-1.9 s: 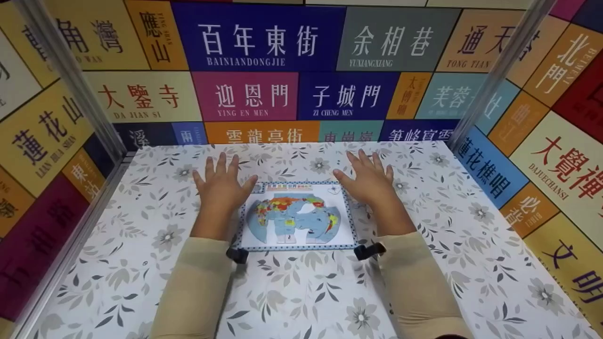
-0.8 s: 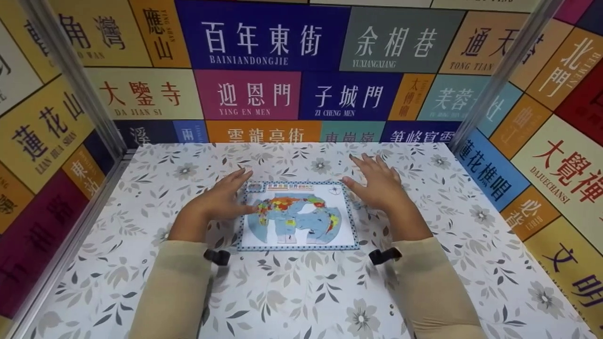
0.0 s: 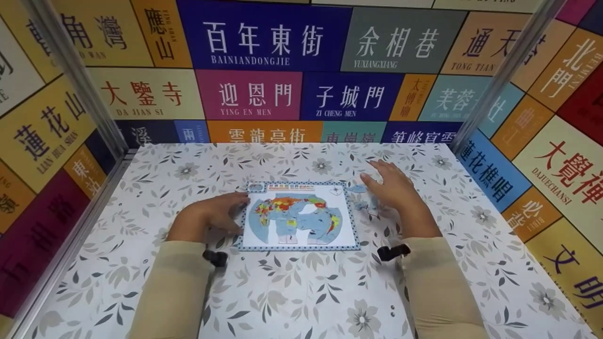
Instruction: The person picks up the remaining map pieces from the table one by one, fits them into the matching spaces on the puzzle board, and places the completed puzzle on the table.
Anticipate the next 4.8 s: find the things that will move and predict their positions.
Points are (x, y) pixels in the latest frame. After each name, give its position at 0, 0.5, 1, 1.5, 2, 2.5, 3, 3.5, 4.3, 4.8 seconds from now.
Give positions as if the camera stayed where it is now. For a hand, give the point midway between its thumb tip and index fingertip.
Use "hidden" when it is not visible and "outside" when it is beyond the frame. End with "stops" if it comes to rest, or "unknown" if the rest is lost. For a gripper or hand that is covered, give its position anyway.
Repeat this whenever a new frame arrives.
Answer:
green and blue map piece: hidden hidden hidden (385, 191) (385, 191) (384, 191) (383, 191) (383, 191) (364, 186) (345, 188)
right hand: (371, 163) (386, 169) (388, 177) (387, 186) (386, 187) (386, 187) (389, 189) (389, 190) (371, 180) (353, 183)

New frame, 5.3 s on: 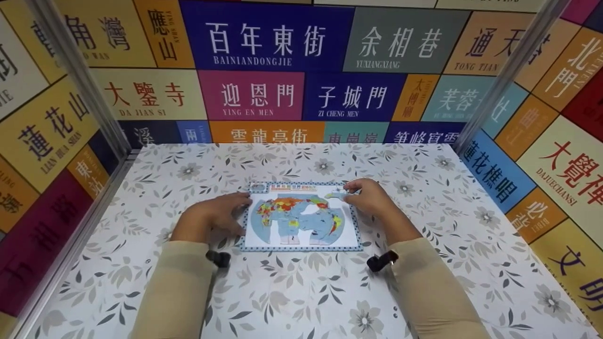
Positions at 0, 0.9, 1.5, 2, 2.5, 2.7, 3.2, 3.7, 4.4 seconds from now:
green and blue map piece: (338, 193) (334, 195) (330, 194) (325, 197) (324, 200) stops
right hand: (350, 189) (347, 192) (341, 192) (337, 194) (337, 197) (336, 198) (336, 200) (337, 198) (355, 185)

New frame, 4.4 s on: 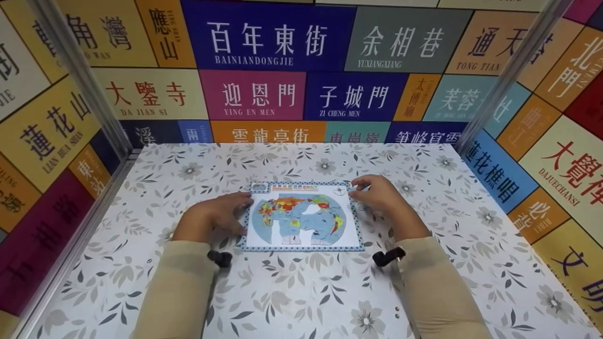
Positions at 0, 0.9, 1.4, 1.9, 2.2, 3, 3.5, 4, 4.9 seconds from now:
long blue map piece: hidden hidden (376, 203) (377, 204) (377, 204) (376, 204) (369, 202) (347, 203) (302, 208)
right hand: (356, 185) (381, 191) (382, 199) (381, 201) (381, 201) (380, 201) (374, 199) (351, 202) (307, 207)

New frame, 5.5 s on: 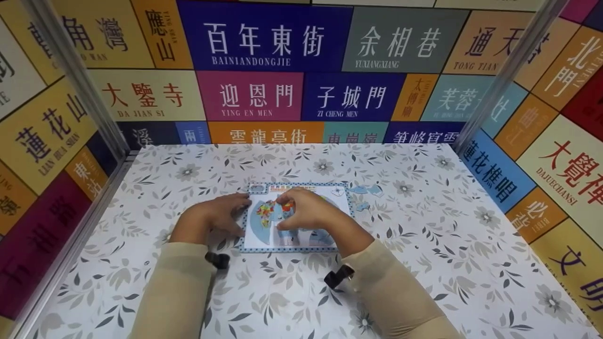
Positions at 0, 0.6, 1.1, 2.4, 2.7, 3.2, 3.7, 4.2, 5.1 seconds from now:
long blue map piece: (277, 213) (275, 222) (274, 229) stops
right hand: (283, 211) (279, 221) (278, 228) (278, 230) (277, 230) (278, 230) (279, 229) (279, 227) (295, 207)

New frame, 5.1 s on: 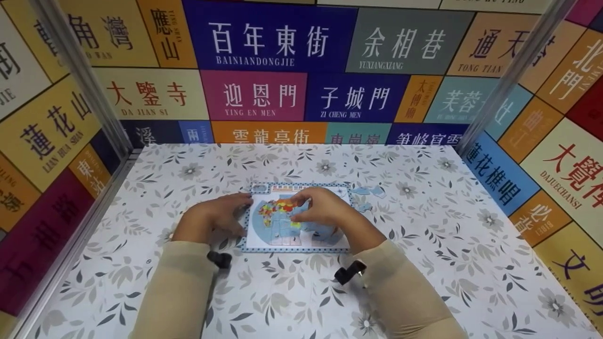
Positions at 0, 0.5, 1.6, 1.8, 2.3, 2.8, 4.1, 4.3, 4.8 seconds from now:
right hand: (297, 207) (307, 199) (359, 188) (361, 190) (370, 196) (372, 203) (374, 205) (375, 205) (372, 200)

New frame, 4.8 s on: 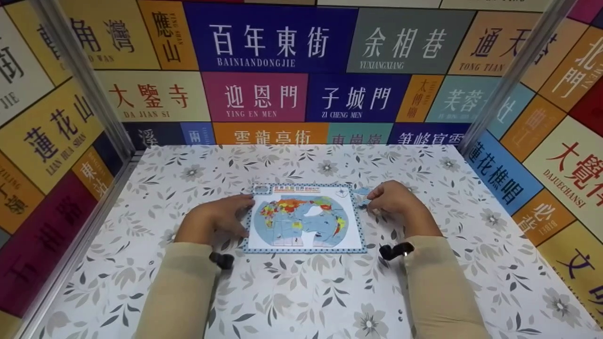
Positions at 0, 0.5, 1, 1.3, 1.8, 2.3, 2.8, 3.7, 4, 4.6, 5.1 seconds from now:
small blue map piece: (362, 202) (352, 196) (339, 196) (330, 198) (318, 201) (303, 204) (285, 200) (271, 198) stops
right hand: (374, 200) (363, 192) (348, 191) (341, 193) (329, 196) (314, 197) (295, 196) (282, 192) stops

